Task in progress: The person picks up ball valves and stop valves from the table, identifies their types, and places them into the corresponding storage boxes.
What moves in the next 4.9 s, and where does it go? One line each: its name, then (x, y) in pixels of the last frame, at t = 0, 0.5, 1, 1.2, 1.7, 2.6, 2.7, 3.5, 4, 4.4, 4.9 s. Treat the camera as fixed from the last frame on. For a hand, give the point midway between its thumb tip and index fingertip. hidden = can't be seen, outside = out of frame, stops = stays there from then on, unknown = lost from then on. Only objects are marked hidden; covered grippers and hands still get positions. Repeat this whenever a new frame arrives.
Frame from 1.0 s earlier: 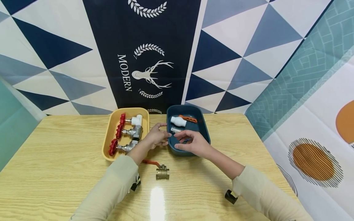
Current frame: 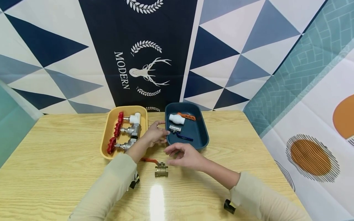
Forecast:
brass ball valve with orange-red lever: (160, 169) (160, 169) (160, 169) (160, 169) (160, 169) (159, 167) (160, 167) (162, 167) (167, 167) (171, 167) (176, 164)
right hand: (172, 157) (170, 163) (167, 164) (166, 165) (163, 166) (160, 168) (160, 168) (163, 170) (167, 169) (171, 169) (176, 166)

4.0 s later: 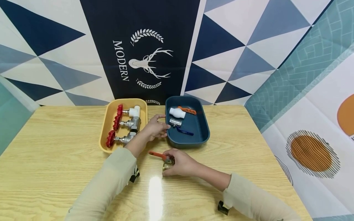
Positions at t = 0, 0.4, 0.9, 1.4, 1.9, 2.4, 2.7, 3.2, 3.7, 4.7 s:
brass ball valve with orange-red lever: (167, 162) (172, 162) (176, 159) (182, 155) (184, 150) (186, 145) (188, 142) (191, 137) (192, 133) (193, 126)
right hand: (168, 164) (172, 164) (176, 161) (182, 156) (185, 151) (186, 147) (189, 144) (192, 139) (194, 135) (195, 126)

